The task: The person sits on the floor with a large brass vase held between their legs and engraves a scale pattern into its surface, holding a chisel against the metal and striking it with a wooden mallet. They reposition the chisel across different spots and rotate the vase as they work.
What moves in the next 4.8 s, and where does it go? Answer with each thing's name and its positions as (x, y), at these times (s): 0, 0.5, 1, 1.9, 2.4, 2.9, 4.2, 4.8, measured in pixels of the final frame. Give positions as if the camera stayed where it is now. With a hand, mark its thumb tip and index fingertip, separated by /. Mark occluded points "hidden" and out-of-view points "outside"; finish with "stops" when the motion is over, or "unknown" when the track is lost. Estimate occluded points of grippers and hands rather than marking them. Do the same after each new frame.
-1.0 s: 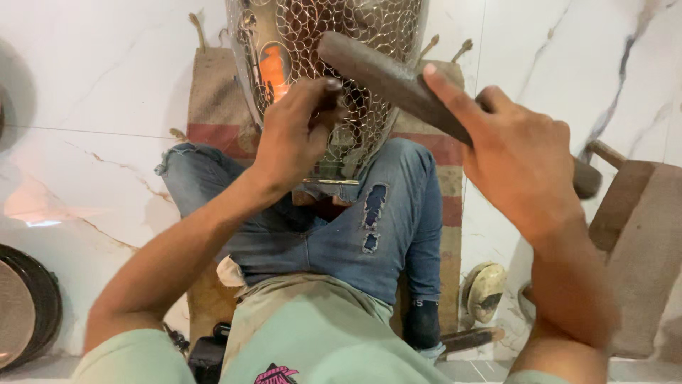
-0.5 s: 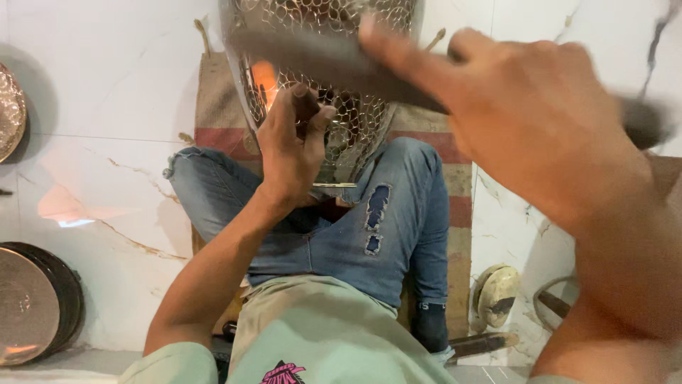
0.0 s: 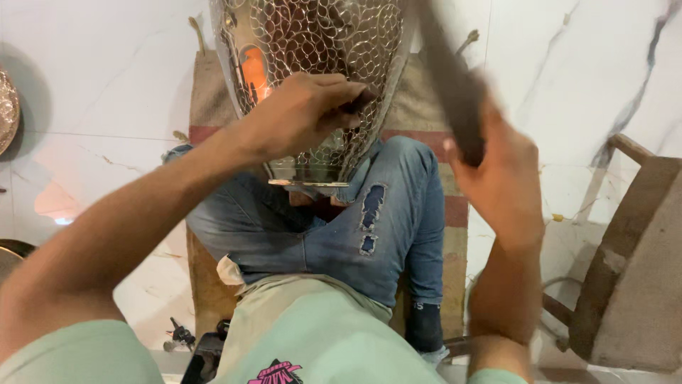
small dark metal chisel: (360, 101) (382, 158) (391, 139) (364, 94) (312, 116) (308, 109) (194, 164) (201, 163)
long dark wooden mallet stick: (456, 91) (453, 216) (481, 208) (441, 118) (413, 111) (465, 118) (494, 107) hidden
left hand: (353, 126)/(366, 96) (362, 162)/(380, 156) (366, 152)/(386, 140) (358, 121)/(369, 90) (332, 117)/(317, 99) (322, 114)/(311, 100) (204, 144)/(198, 143) (209, 149)/(206, 148)
right hand: (450, 149)/(457, 93) (395, 208)/(437, 201) (410, 194)/(455, 186) (442, 154)/(473, 98) (435, 149)/(420, 77) (421, 112)/(319, 37) (469, 128)/(503, 95) (417, 173)/(444, 156)

